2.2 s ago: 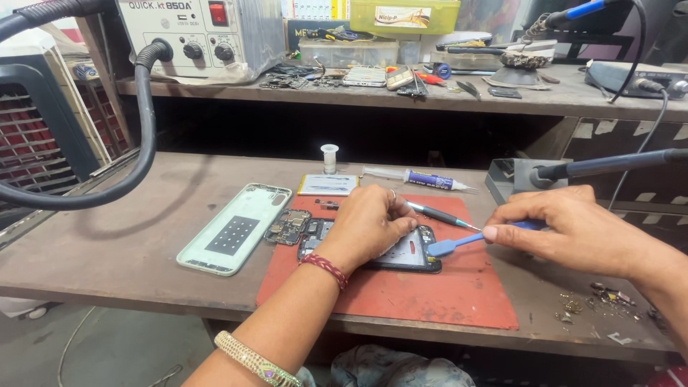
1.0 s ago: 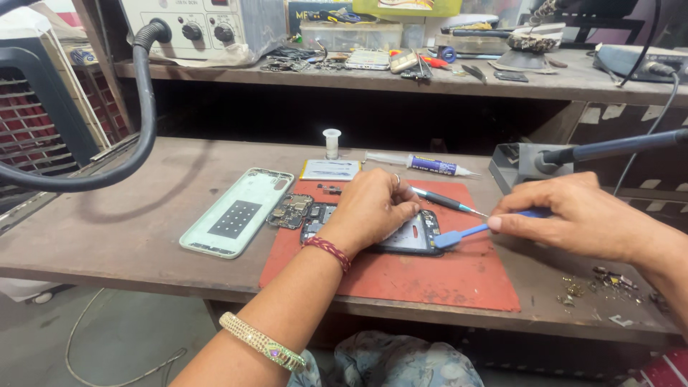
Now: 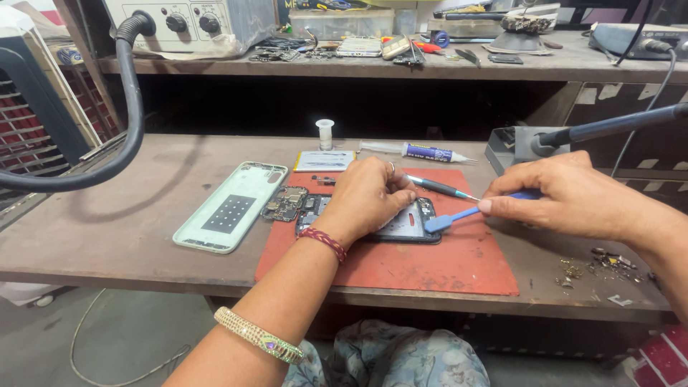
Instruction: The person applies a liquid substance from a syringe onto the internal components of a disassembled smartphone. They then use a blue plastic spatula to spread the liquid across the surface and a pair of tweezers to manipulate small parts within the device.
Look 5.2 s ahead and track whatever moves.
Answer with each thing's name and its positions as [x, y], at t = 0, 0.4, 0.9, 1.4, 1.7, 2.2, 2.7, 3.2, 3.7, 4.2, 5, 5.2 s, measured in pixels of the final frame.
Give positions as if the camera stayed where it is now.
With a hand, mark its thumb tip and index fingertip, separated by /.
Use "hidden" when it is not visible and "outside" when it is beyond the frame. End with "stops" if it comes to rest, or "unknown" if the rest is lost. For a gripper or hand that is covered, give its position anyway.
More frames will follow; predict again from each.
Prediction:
blue plastic spatula: [476, 211] [468, 211] [472, 208] [475, 214] [477, 213] [476, 213] [473, 191] [470, 206] [465, 205] [467, 211] stops
right hand: [484, 210]/[494, 208] [478, 210]/[484, 208] [477, 207]/[482, 205] [480, 211]/[489, 215] [483, 210]/[492, 215] [483, 211]/[489, 210] [480, 193]/[491, 198] [475, 205]/[480, 199] [472, 203]/[479, 202] [469, 209]/[482, 212] [472, 212]/[479, 218] [473, 211]/[486, 218]

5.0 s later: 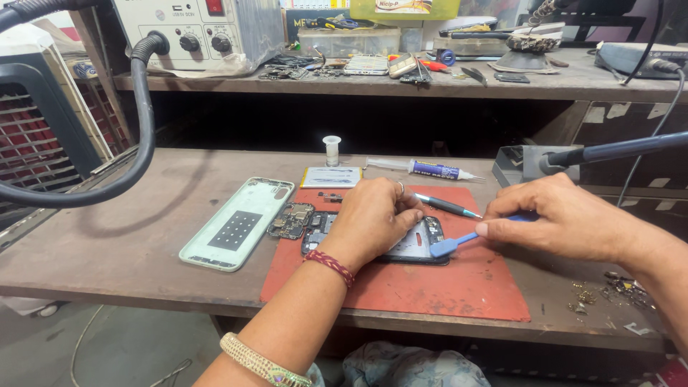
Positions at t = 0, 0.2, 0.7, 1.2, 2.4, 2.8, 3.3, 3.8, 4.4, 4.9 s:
blue plastic spatula: [474, 235] [474, 234] [473, 219] [474, 234] [474, 231] [476, 232] [474, 222] stops
right hand: [479, 232]/[486, 237] [479, 230]/[493, 238] [478, 217]/[495, 227] [479, 230]/[494, 243] [479, 231]/[487, 228] [479, 230]/[489, 234] [478, 219]/[489, 222] [479, 223]/[490, 228] stops

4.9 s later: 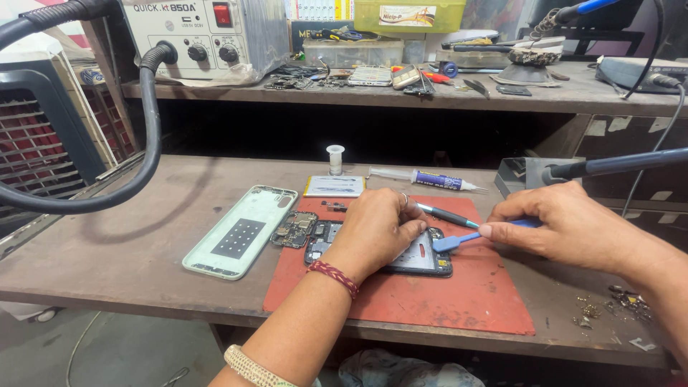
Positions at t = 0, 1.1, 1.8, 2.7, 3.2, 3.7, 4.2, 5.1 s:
blue plastic spatula: [477, 235] [473, 225] [473, 227] [477, 216] [474, 213] [463, 219] [450, 221] [444, 224]
left hand: [420, 225]/[417, 217] [420, 227]/[420, 221] [419, 227]/[420, 218] [419, 226]/[422, 218] [420, 226]/[421, 219] [391, 220]/[393, 213] [376, 231]/[388, 221] [376, 236]/[388, 222]
right hand: [485, 232]/[498, 238] [476, 224]/[489, 221] [478, 228]/[495, 230] [474, 213]/[490, 210] [478, 212]/[492, 207] [459, 217]/[469, 207] [454, 221]/[462, 221] [445, 226]/[455, 229]

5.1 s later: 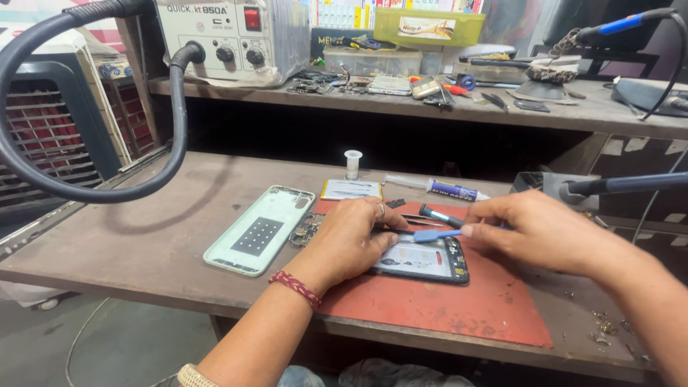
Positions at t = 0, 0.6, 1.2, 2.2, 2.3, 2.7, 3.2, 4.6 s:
blue plastic spatula: [459, 232] [469, 233] [474, 248] [438, 251] [432, 248] [443, 251] [427, 245] [417, 241]
left hand: [392, 240]/[403, 227] [400, 240]/[402, 224] [403, 243]/[405, 228] [398, 226]/[403, 220] [398, 217]/[402, 209] [361, 249]/[369, 223] [354, 259]/[367, 222] [368, 249]/[379, 223]
right hand: [460, 234]/[469, 238] [478, 233]/[487, 243] [475, 246]/[475, 250] [449, 252]/[445, 253] [434, 247]/[431, 237] [451, 249]/[451, 251] [431, 244]/[441, 246] [423, 242]/[424, 242]

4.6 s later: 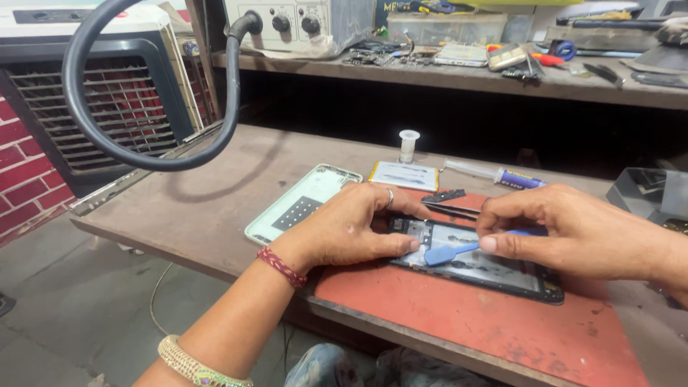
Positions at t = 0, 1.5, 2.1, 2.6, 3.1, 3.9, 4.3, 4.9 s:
blue plastic spatula: [476, 245] [481, 237] [476, 232] [478, 221] [474, 221] [477, 225] [479, 225] [488, 228]
left hand: [414, 250]/[430, 221] [414, 250]/[435, 216] [412, 251]/[430, 221] [413, 254]/[432, 218] [417, 223]/[442, 206] [420, 223]/[439, 207] [420, 224]/[439, 213] [422, 225]/[443, 219]
right hand: [484, 248]/[484, 247] [483, 237]/[480, 230] [477, 231]/[479, 225] [477, 222]/[480, 214] [474, 220]/[477, 210] [478, 227]/[479, 216] [480, 229]/[479, 219] [488, 228]/[488, 224]

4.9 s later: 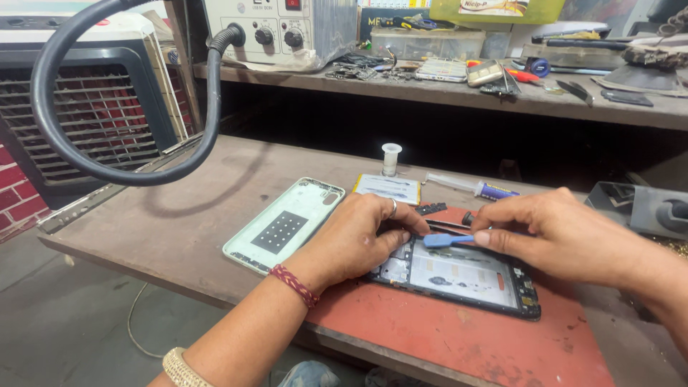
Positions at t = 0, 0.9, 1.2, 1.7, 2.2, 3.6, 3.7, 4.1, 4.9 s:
blue plastic spatula: [472, 239] [490, 240] [477, 237] [471, 248] [467, 246] [463, 252] [463, 244] [466, 233] [457, 238]
left hand: [407, 237]/[427, 230] [415, 243]/[428, 232] [414, 243]/[424, 231] [416, 242]/[427, 230] [417, 245]/[425, 232] [413, 242]/[428, 232] [414, 243]/[429, 231] [414, 242]/[424, 231] [400, 238]/[430, 213]
right hand: [472, 239]/[472, 234] [492, 240]/[500, 248] [480, 240]/[484, 232] [472, 250]/[465, 242] [472, 249]/[466, 238] [464, 256]/[458, 245] [467, 248]/[465, 238] [468, 235]/[470, 221] [461, 241]/[459, 230]

